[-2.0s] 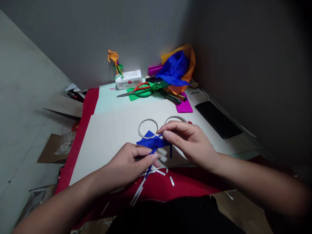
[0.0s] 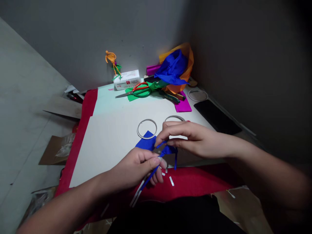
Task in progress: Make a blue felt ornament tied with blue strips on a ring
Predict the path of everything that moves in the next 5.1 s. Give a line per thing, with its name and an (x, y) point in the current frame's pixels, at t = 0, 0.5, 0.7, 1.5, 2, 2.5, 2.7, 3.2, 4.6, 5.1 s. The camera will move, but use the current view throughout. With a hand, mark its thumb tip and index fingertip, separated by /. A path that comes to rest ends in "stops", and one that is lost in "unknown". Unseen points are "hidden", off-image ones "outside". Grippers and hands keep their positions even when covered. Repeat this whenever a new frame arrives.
blue paper stick figure: (163, 151) (162, 152) (161, 150) (158, 143) (151, 140) (150, 140) (150, 140) (151, 140) (153, 140) (154, 143)
left hand: (166, 158)/(166, 172) (163, 159)/(162, 177) (160, 155)/(158, 175) (152, 152)/(152, 168) (148, 148)/(151, 159) (146, 147)/(149, 160) (145, 148)/(149, 159) (147, 148)/(151, 159) (149, 149)/(152, 163) (151, 152)/(156, 163)
right hand: (169, 144)/(156, 147) (172, 141)/(169, 153) (171, 141)/(157, 132) (163, 152)/(157, 134) (171, 133)/(163, 124) (174, 144)/(164, 149) (173, 147)/(164, 149) (168, 153)/(164, 148) (165, 138)/(161, 135) (165, 140)/(165, 141)

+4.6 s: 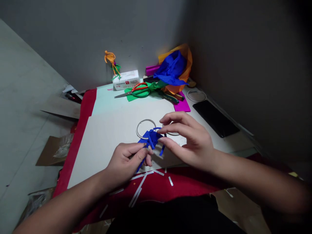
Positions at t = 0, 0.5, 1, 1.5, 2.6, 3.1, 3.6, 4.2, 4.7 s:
blue paper stick figure: (152, 140) (154, 143) (149, 136) (140, 130) (144, 138) hidden hidden (128, 152) (128, 152)
small blue paper piece: (143, 138) (143, 138) (143, 138) (148, 146) (163, 125) (170, 130) (168, 127) hidden hidden
left hand: (149, 149)/(151, 163) (150, 152)/(155, 162) (143, 146)/(147, 156) (141, 136)/(143, 144) (141, 136)/(137, 150) unknown
right hand: (164, 138)/(160, 135) (164, 140)/(165, 141) (162, 130)/(160, 127) (157, 141)/(155, 142) (162, 123)/(167, 121) (163, 123)/(159, 126) (162, 127)/(158, 127) (154, 108)/(146, 111) (136, 119)/(124, 115)

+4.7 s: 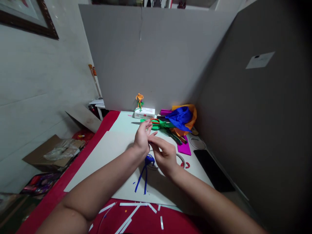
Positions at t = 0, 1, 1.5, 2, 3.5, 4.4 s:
small blue paper piece: hidden hidden hidden (154, 147) (159, 139) (159, 138)
left hand: (148, 122)/(150, 121) (167, 146)/(171, 140) (158, 140)/(167, 128) (153, 129)/(164, 130) (158, 141)/(160, 145) (158, 142)/(161, 142)
right hand: (151, 145)/(145, 140) (174, 145)/(164, 127) (165, 170)/(155, 131) (156, 145)/(148, 139) (161, 140)/(159, 137) (162, 139)/(162, 136)

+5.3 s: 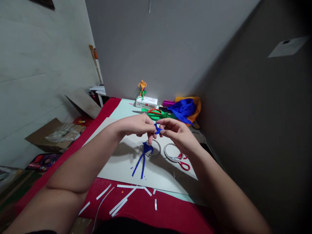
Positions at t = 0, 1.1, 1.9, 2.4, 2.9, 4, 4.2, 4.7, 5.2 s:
small blue paper piece: (157, 129) (164, 129) (159, 129) (159, 128) (161, 128) (161, 125) (161, 126) (160, 126) (159, 128)
left hand: (155, 133)/(156, 139) (158, 135)/(157, 139) (157, 133)/(159, 137) (159, 133)/(156, 139) (159, 130)/(155, 137) (160, 129)/(160, 134) (160, 129)/(161, 134) (160, 129)/(163, 132) (161, 131)/(156, 139)
right hand: (160, 133)/(158, 124) (163, 131)/(162, 127) (162, 130)/(160, 128) (160, 129)/(160, 127) (159, 131)/(159, 127) (163, 128)/(162, 126) (163, 129)/(161, 127) (164, 129)/(161, 128) (162, 131)/(159, 129)

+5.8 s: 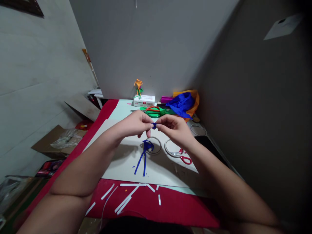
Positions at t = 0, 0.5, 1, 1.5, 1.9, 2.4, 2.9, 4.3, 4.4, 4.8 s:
small blue paper piece: (154, 125) (156, 123) (155, 129) (155, 129) (158, 121) (160, 117) (160, 119) (160, 116) stops
left hand: (154, 128)/(155, 133) (156, 127)/(153, 133) (154, 130)/(152, 135) (155, 130)/(153, 135) (156, 124)/(156, 128) (157, 122)/(155, 124) (159, 121)/(155, 122) (162, 122)/(157, 129) (161, 122)/(156, 129) (159, 122)/(156, 130)
right hand: (156, 126)/(156, 124) (162, 124)/(158, 124) (158, 129)/(155, 129) (157, 130)/(157, 126) (158, 125)/(158, 122) (160, 121)/(161, 119) (161, 125)/(162, 121) (162, 118)/(163, 119) (162, 119)/(163, 120) (161, 118)/(161, 117)

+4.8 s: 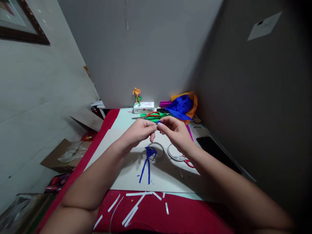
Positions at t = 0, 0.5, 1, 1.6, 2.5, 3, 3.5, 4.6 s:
small blue paper piece: (159, 123) (158, 123) (159, 123) (161, 124) (160, 124) (162, 123) (158, 122) (153, 117)
thin white tape ring: (177, 152) (177, 152) (177, 152) (177, 152) (177, 152) (177, 152) (177, 152) (156, 129)
left hand: (158, 129)/(155, 137) (158, 126)/(155, 136) (159, 126)/(157, 136) (161, 129)/(159, 137) (158, 128)/(158, 138) (160, 127)/(160, 134) (161, 123)/(161, 129) (155, 119)/(158, 121)
right hand: (159, 125)/(159, 124) (162, 124)/(159, 123) (160, 129)/(159, 124) (161, 127)/(162, 125) (161, 123)/(161, 126) (160, 125)/(160, 125) (164, 126)/(162, 125) (166, 126)/(164, 124)

